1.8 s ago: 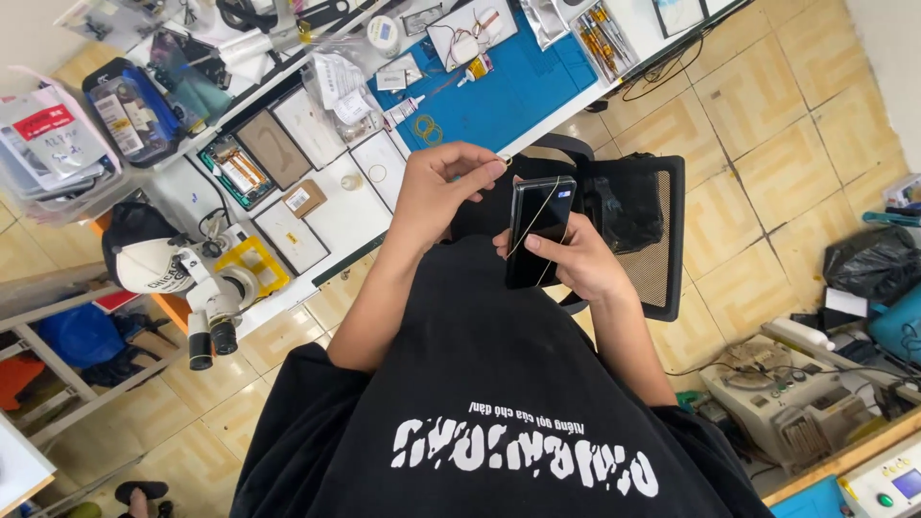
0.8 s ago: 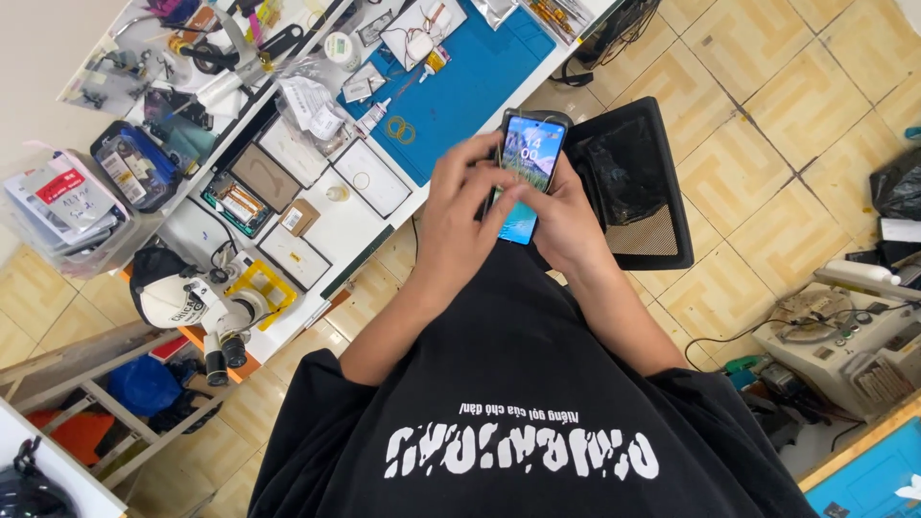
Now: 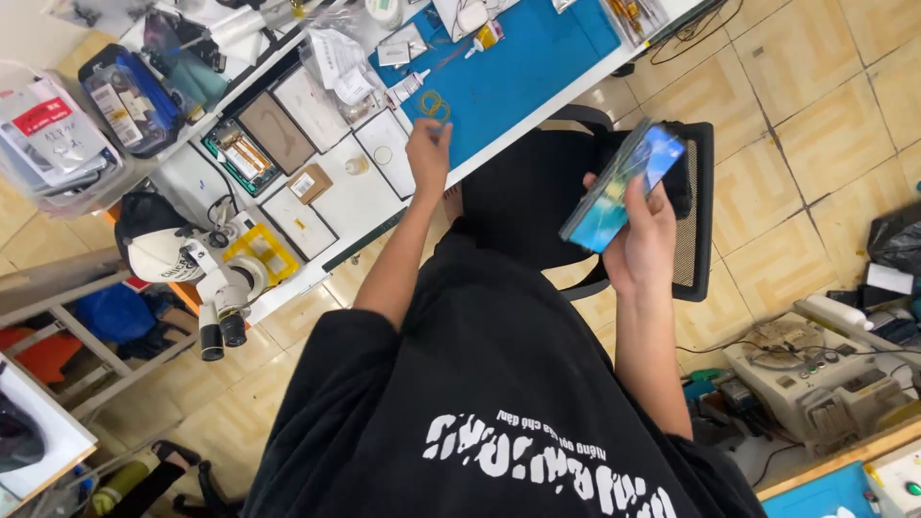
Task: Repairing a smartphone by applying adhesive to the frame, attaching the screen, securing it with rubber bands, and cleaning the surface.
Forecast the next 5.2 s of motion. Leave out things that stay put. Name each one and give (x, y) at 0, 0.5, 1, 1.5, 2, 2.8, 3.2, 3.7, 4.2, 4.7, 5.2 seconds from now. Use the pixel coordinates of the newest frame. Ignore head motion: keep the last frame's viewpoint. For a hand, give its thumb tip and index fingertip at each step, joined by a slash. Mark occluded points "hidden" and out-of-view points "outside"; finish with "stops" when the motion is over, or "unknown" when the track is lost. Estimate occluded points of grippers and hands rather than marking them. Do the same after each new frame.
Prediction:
dark foldable smartphone: (622, 186) (578, 196) (520, 203) (533, 212) (615, 179) (651, 182) (630, 189) (628, 191) (621, 194) (620, 203) (657, 210)
yellow rubber band: (612, 184) (593, 181) (531, 186) (568, 197) (615, 211) (657, 225) (638, 227) (635, 229) (629, 228) (626, 244) (657, 250)
yellow rubber band: hidden hidden (432, 86) (524, 159) (607, 174) (647, 173) (631, 177) (630, 180) (613, 170) (614, 170) (629, 219)
left hand: (451, 124)/(443, 125) (433, 101)/(431, 103) (430, 72)/(434, 69) (516, 147)/(524, 136) (578, 271)/(582, 266) (549, 232)/(563, 225) (605, 194)/(598, 181) (610, 186)/(611, 190) (591, 187)/(590, 181) (587, 190)/(592, 197) (592, 258)/(589, 269)
right hand: (635, 178)/(624, 157) (580, 190)/(556, 164) (524, 193)/(513, 176) (534, 196)/(535, 127) (642, 162)/(656, 107) (679, 169)/(657, 129) (661, 178)/(666, 126) (659, 174)/(650, 127) (657, 184)/(676, 133) (651, 193)/(650, 148) (690, 199)/(669, 163)

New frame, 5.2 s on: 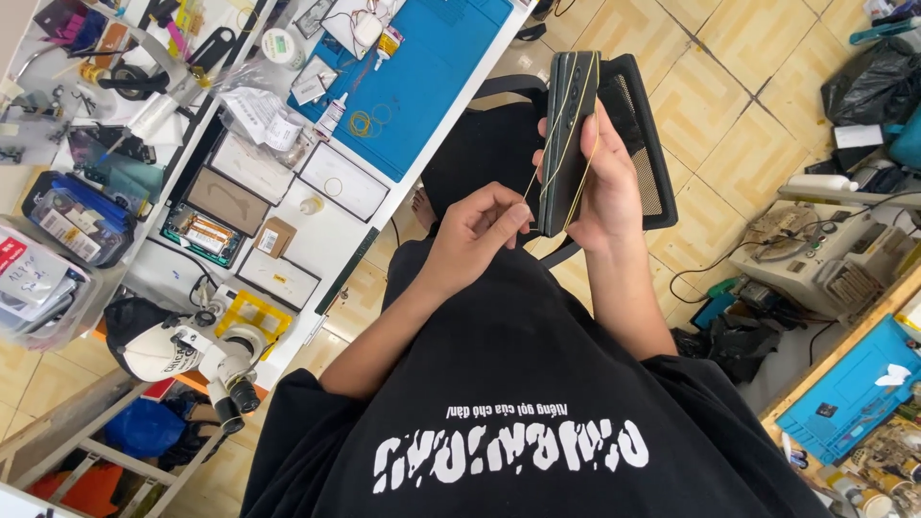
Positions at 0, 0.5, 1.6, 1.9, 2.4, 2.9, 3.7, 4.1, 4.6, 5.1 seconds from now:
dark foldable smartphone: (567, 144) (547, 188) (583, 205) (588, 202) (603, 202) (591, 177) (573, 98) (522, 117) (489, 167) (479, 161)
yellow rubber band: (544, 161) (543, 179) (546, 175) (553, 169) (568, 166) (558, 176) (564, 87) (514, 99) (481, 160) (475, 145)
left hand: (524, 209)/(528, 220) (512, 170)/(514, 156) (541, 203)/(543, 203) (540, 210)/(537, 191) (543, 208)/(521, 158) (524, 239)/(532, 239) (507, 224)/(524, 196) (496, 155)/(487, 131) (382, 109)/(369, 104) (390, 80)/(382, 66)
right hand: (587, 122)/(562, 98) (560, 165)/(521, 123) (577, 167)/(549, 176) (582, 156)/(548, 153) (593, 154)/(545, 135) (584, 174)/(572, 108) (595, 102)/(620, 56) (530, 109)/(536, 79) (478, 157)/(476, 144) (460, 152)/(478, 111)

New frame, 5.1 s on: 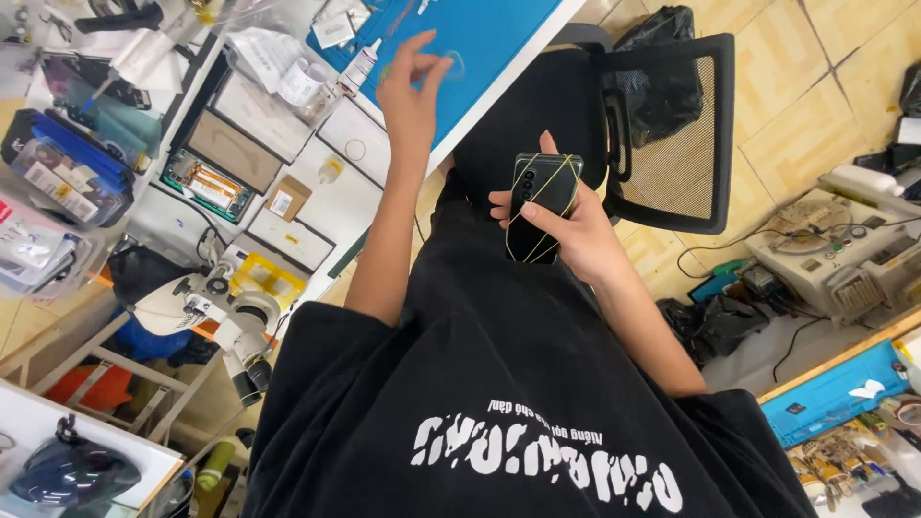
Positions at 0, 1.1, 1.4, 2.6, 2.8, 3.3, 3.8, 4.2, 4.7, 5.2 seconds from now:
dark foldable smartphone: (543, 207) (642, 239) (651, 260) (608, 294) (572, 249) (548, 255) (545, 274) (547, 346) (612, 343) (625, 360)
yellow rubber band: (449, 65) (621, 272) (633, 276) (596, 303) hidden hidden hidden hidden hidden hidden
yellow rubber band: hidden hidden hidden hidden hidden hidden (429, 94) (525, 319) (559, 381) (598, 400)
left hand: (444, 63)/(435, 43) (578, 339)/(592, 321) (567, 341)/(584, 334) (544, 399)/(525, 358) (409, 189)/(401, 186) (410, 70)/(406, 71) (429, 95)/(423, 81) (519, 322)/(525, 321) (554, 449)/(544, 441) (592, 462)/(591, 464)
right hand: (525, 203)/(549, 137) (666, 226)/(663, 182) (765, 252)/(656, 196) (705, 289)/(603, 246) (584, 229)/(575, 203) (550, 241)/(544, 218) (540, 267)/(532, 216) (551, 334)/(533, 290) (624, 326)/(610, 276) (644, 347)/(637, 302)

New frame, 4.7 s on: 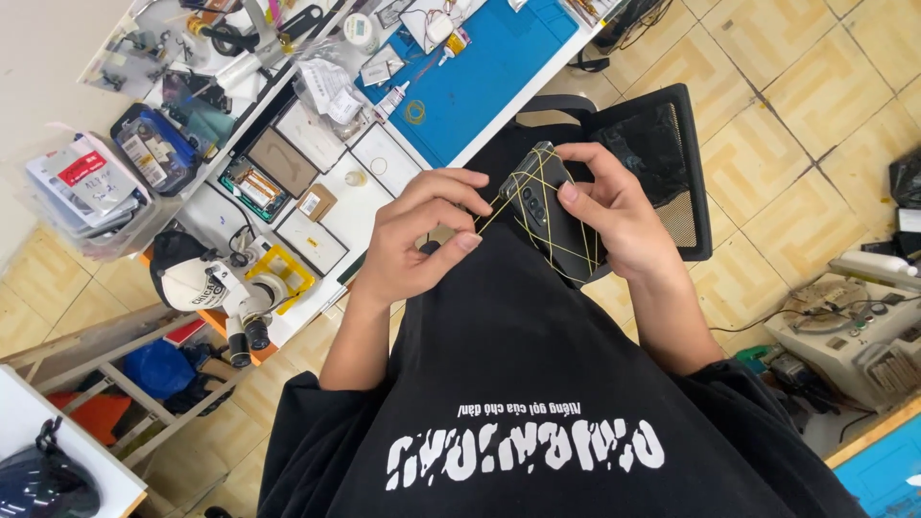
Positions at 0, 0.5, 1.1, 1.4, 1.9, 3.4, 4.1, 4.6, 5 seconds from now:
dark foldable smartphone: (555, 213) (562, 211) (552, 261) (526, 254) (538, 203) (541, 187) (520, 193) (506, 159) (495, 204)
yellow rubber band: (499, 213) (530, 220) (481, 239) (495, 216) (508, 163) (534, 149) (509, 160) hidden hidden
yellow rubber band: hidden hidden hidden hidden hidden hidden (408, 111) (375, 105) (494, 153)
left hand: (481, 229)/(478, 239) (517, 250)/(517, 255) (446, 171)/(428, 220) (483, 189)/(509, 202) (483, 181)/(469, 154) (409, 112)/(409, 115) (403, 103)/(404, 103) (378, 93)/(380, 95) (490, 136)/(492, 132)
right hand: (561, 186)/(549, 146) (574, 189)/(566, 150) (547, 238)/(521, 212) (523, 221)/(499, 194) (544, 166)/(532, 140) (547, 181)/(545, 173) (528, 186)/(525, 172) (518, 177)/(522, 157) (505, 200)/(499, 142)

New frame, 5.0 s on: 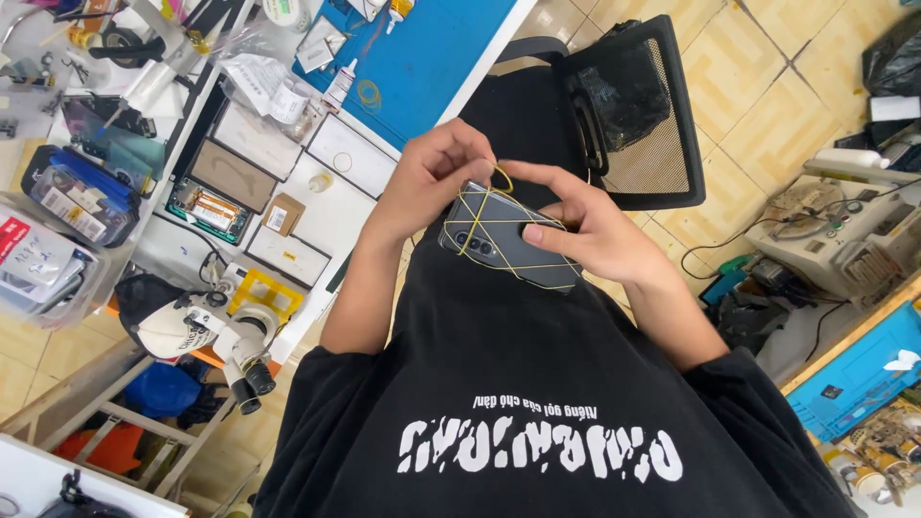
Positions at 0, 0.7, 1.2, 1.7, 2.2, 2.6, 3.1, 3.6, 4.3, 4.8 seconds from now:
dark foldable smartphone: (511, 240) (561, 203) (610, 177) (574, 174) (560, 172) (544, 167) (543, 168) (502, 306) (586, 158) (549, 188)
yellow rubber band: (499, 178) (526, 190) (552, 245) (525, 241) (497, 240) (479, 242) (476, 225) (499, 238) (513, 215) (541, 197)
left hand: (490, 157)/(491, 151) (513, 202)/(507, 218) (543, 320)/(528, 320) (515, 307)/(506, 315) (459, 286)/(460, 299) (430, 305)/(434, 316) (430, 260)/(430, 278) (482, 203)/(526, 231) (468, 270)/(480, 265) (504, 204)/(504, 188)
right hand: (522, 236)/(504, 166) (581, 190)/(570, 181) (634, 165)/(615, 166) (599, 154)/(584, 160) (583, 149)/(571, 161) (566, 144)/(556, 156) (564, 151)/(551, 161) (508, 283)/(504, 277) (614, 137)/(613, 135) (576, 168)/(570, 162)

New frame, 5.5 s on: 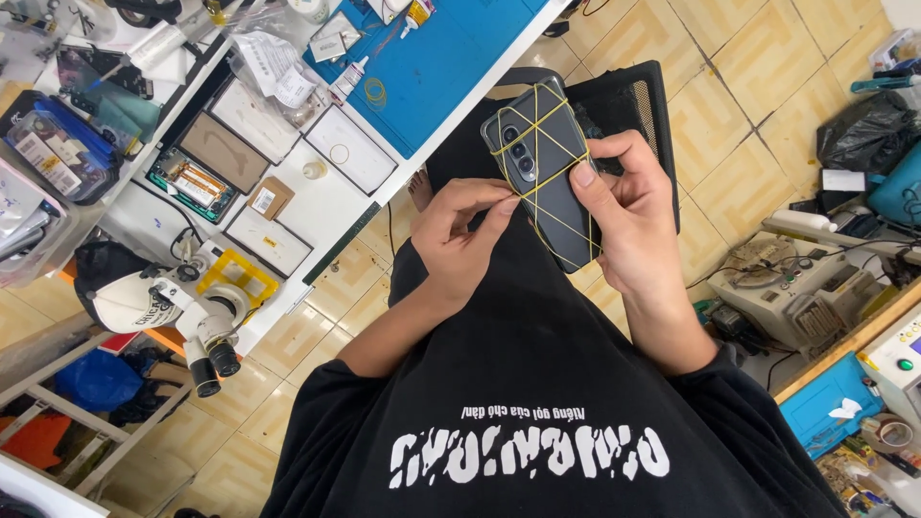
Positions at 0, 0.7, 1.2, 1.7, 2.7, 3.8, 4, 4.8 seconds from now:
dark foldable smartphone: (545, 174) (549, 169) (573, 135) (554, 158) (469, 201) (537, 309) (555, 250) (510, 148)
yellow rubber band: hidden hidden hidden (384, 100) (430, 154) (503, 283) (536, 231) (499, 116)
left hand: (514, 199)/(504, 187) (531, 166)/(518, 163) (392, 113)/(385, 110) (378, 96)/(379, 102) (420, 147)/(421, 141) (504, 239)/(512, 268) (525, 265)/(527, 260) (414, 88)/(424, 94)
right hand: (583, 166)/(583, 150) (600, 148)/(593, 132) (591, 117)/(574, 117) (560, 132)/(540, 128) (456, 182)/(427, 134) (529, 280)/(508, 265) (559, 224)/(547, 197) (516, 125)/(513, 108)

